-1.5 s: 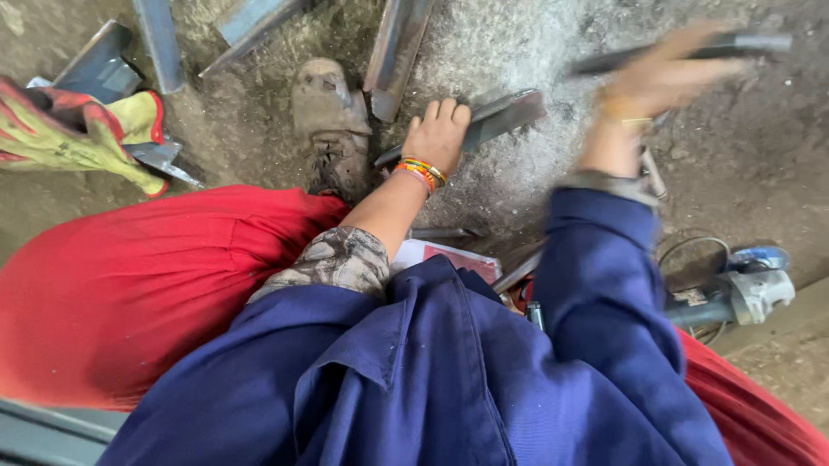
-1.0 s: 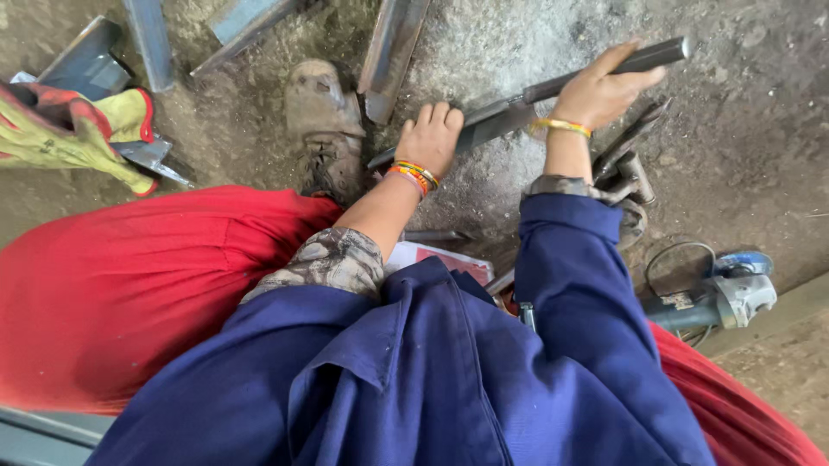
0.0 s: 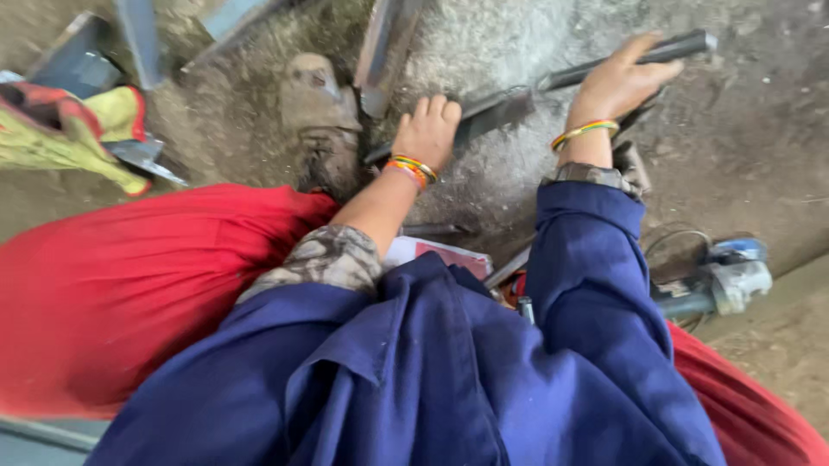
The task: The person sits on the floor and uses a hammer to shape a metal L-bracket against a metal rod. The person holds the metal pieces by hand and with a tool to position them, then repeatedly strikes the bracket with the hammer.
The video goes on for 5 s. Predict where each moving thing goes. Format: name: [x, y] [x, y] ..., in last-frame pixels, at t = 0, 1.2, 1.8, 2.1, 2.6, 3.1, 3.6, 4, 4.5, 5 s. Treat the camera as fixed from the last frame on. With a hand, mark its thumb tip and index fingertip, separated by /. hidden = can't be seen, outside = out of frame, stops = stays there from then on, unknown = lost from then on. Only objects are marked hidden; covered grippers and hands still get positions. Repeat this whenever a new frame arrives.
dark steel chisel: [627, 61] [573, 113] [551, 167] [564, 159] [610, 144] [649, 169] [659, 171] [665, 172] [712, 163] [610, 149]
short steel L-bracket (angle iron): [453, 128] [461, 104] [500, 44] [515, 65] [508, 113] [515, 128] [518, 117] [512, 115] [517, 118] [492, 113]
left hand: [447, 135]/[454, 119] [470, 89]/[460, 78] [498, 71]/[485, 46] [516, 95]/[494, 63] [515, 171]/[516, 62] [524, 179]/[525, 90] [539, 160]/[510, 81] [541, 150]/[497, 77] [543, 152]/[507, 90] [530, 136]/[491, 83]
right hand: [647, 48]/[688, 57] [564, 116]/[586, 108] [553, 160]/[578, 154] [561, 158]/[583, 153] [630, 137]/[648, 147] [819, 167]/[770, 136] [789, 154]/[712, 169] [796, 161]/[738, 166] [750, 130]/[701, 127] [713, 108]/[665, 130]

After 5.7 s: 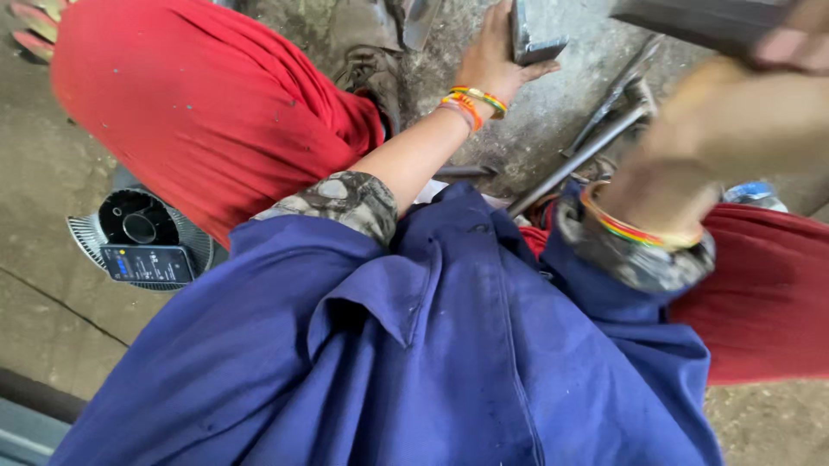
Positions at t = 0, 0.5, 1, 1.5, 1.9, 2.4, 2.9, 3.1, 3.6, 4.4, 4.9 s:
dark steel chisel: [751, 26] [634, 38] [649, 40] [749, 49] [723, 58] [797, 32] [755, 37] [718, 63] [821, 54] [786, 51] outside
short steel L-bracket (angle iron): [528, 36] [530, 50] [529, 39] [549, 42] [536, 26] [541, 32] [552, 36] [535, 34] [549, 21] [533, 20] [543, 18]
left hand: [560, 67]/outside [560, 79]/[524, 17] [556, 76]/[515, 18] [566, 75]/[530, 14] [552, 50]/[516, 5] [563, 66]/[521, 2] [562, 68]/outside [557, 61]/outside [565, 61]/outside [561, 46]/outside [562, 56]/outside
right hand: outside/[752, 47] outside/[721, 17] outside/[723, 19] outside/[773, 24] outside/[765, 37] outside/[819, 40] outside/[803, 34] outside/[776, 64] outside outside outside

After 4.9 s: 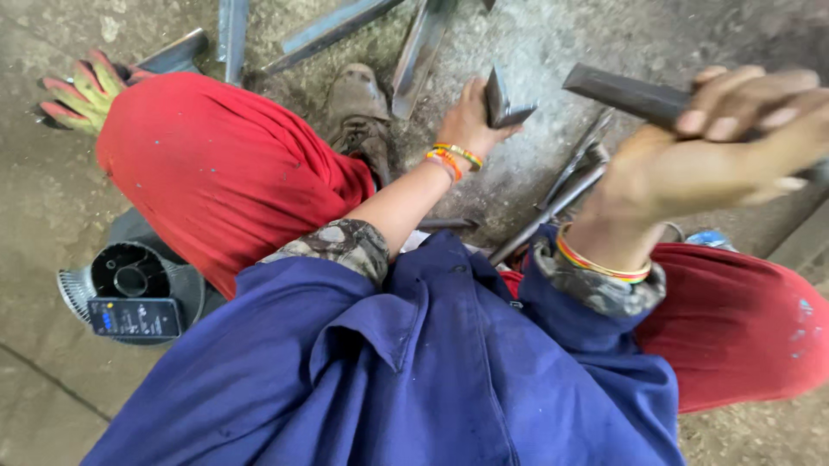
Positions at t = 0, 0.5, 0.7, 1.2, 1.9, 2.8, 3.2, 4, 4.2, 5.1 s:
dark steel chisel: [702, 116] [651, 104] [614, 114] [653, 110] [605, 108] [626, 113] [635, 113] [590, 120] [659, 121] [591, 110]
right hand: [769, 87]/[711, 113] [761, 73]/[707, 90] [737, 62]/[676, 97] [764, 78]/[698, 108] [710, 57]/[665, 88] [735, 69]/[684, 99] [740, 74]/[687, 100] [669, 79]/[628, 106] [707, 93]/[658, 109] [674, 77]/[644, 88]

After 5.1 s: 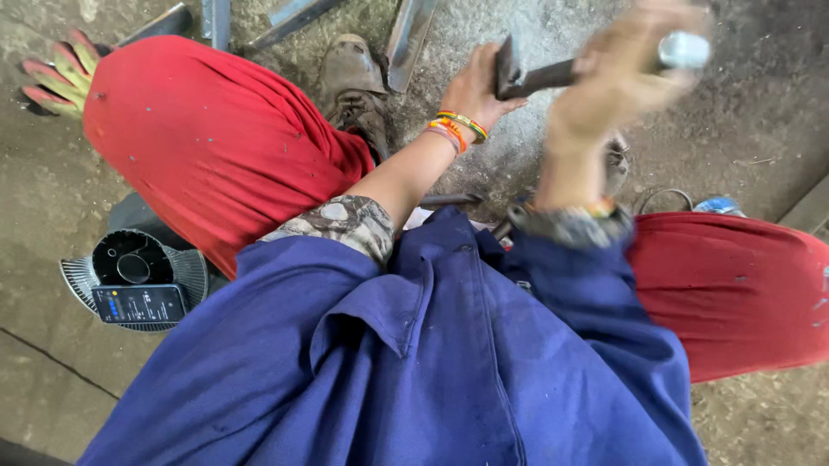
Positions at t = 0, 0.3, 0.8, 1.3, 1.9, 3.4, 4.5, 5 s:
dark steel chisel: [606, 66] [710, 68] [639, 64] [598, 67] [711, 69] [596, 63] [632, 66] [690, 69]
short steel L-bracket (angle iron): [509, 71] [516, 73] [516, 71] [497, 61] [513, 59] [495, 61] [509, 51] [518, 45]
left hand: [522, 101]/[495, 45] [526, 103]/[501, 43] [525, 98]/[493, 38] [523, 95]/[489, 35] [529, 89]/[494, 37] [527, 92]/[488, 27] [525, 88]/[492, 21] [533, 82]/[504, 21]
right hand: [709, 20]/[671, 35] [828, 46]/[743, 74] [719, 20]/[678, 46] [688, 13]/[649, 47] [827, 46]/[738, 86] [678, 3]/[648, 29] outside/[709, 40] [821, 25]/[758, 62]

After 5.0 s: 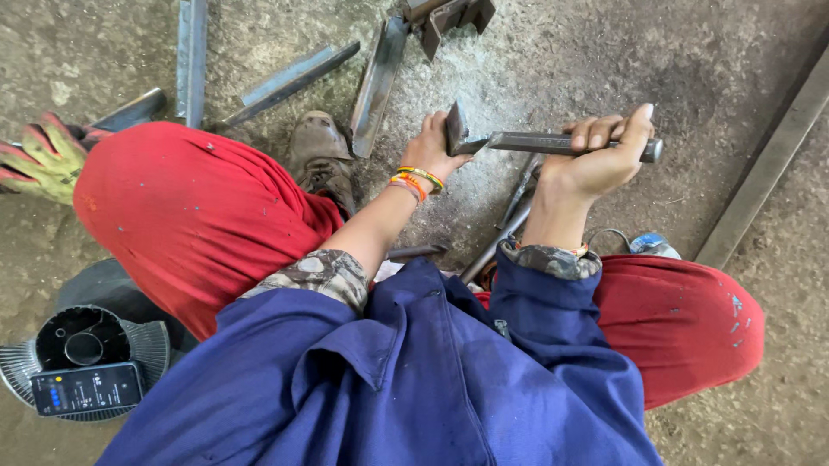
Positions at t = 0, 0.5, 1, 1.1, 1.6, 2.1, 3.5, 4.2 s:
dark steel chisel: [576, 145] [544, 143] [555, 146] [553, 144] [558, 147] [563, 141] [555, 137] [590, 141]
right hand: [648, 117]/[617, 140] [618, 112]/[595, 132] [618, 109]/[599, 129] [620, 111]/[600, 130] [623, 112]/[601, 132] [609, 103]/[584, 129] [613, 108]/[588, 131] [653, 113]/[619, 139]

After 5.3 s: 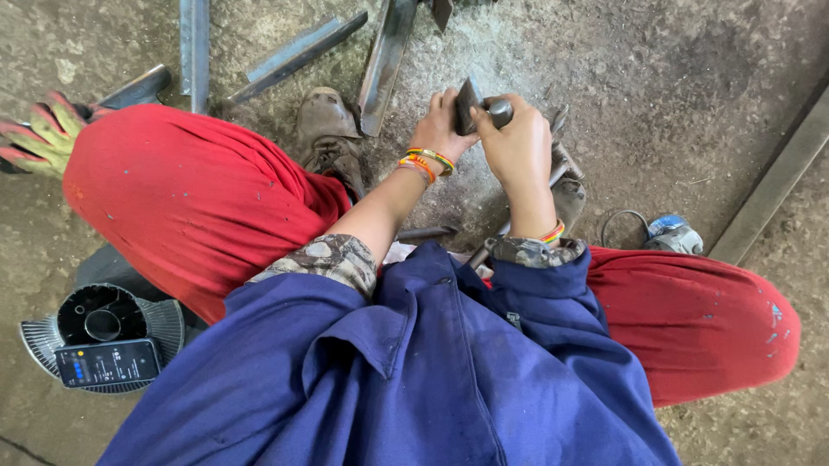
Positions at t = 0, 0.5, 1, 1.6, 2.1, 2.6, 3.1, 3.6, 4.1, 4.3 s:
dark steel chisel: [496, 114] [490, 116] [481, 126] [508, 128] [585, 188] [571, 189] [550, 184] [536, 183] [483, 148] [426, 177]
short steel L-bracket (angle iron): [468, 109] [465, 114] [466, 127] [459, 127] [461, 167] [445, 160] [443, 150] [428, 150] [441, 162] [441, 162]
left hand: [479, 136]/[453, 90] [476, 141]/[451, 90] [472, 148]/[448, 101] [466, 150]/[428, 110] [451, 152]/[447, 135] [428, 136]/[427, 143] [432, 152]/[434, 156] [453, 153]/[447, 169] [481, 167]/[477, 161] [417, 145]/[417, 162]
right hand: [476, 114]/[490, 105] [470, 122]/[487, 112] [461, 132]/[479, 125] [480, 122]/[498, 119] [624, 133]/[610, 144] [606, 133]/[595, 149] [578, 133]/[571, 154] [553, 130]/[550, 147] [489, 153]/[515, 141] [505, 194]/[526, 197]

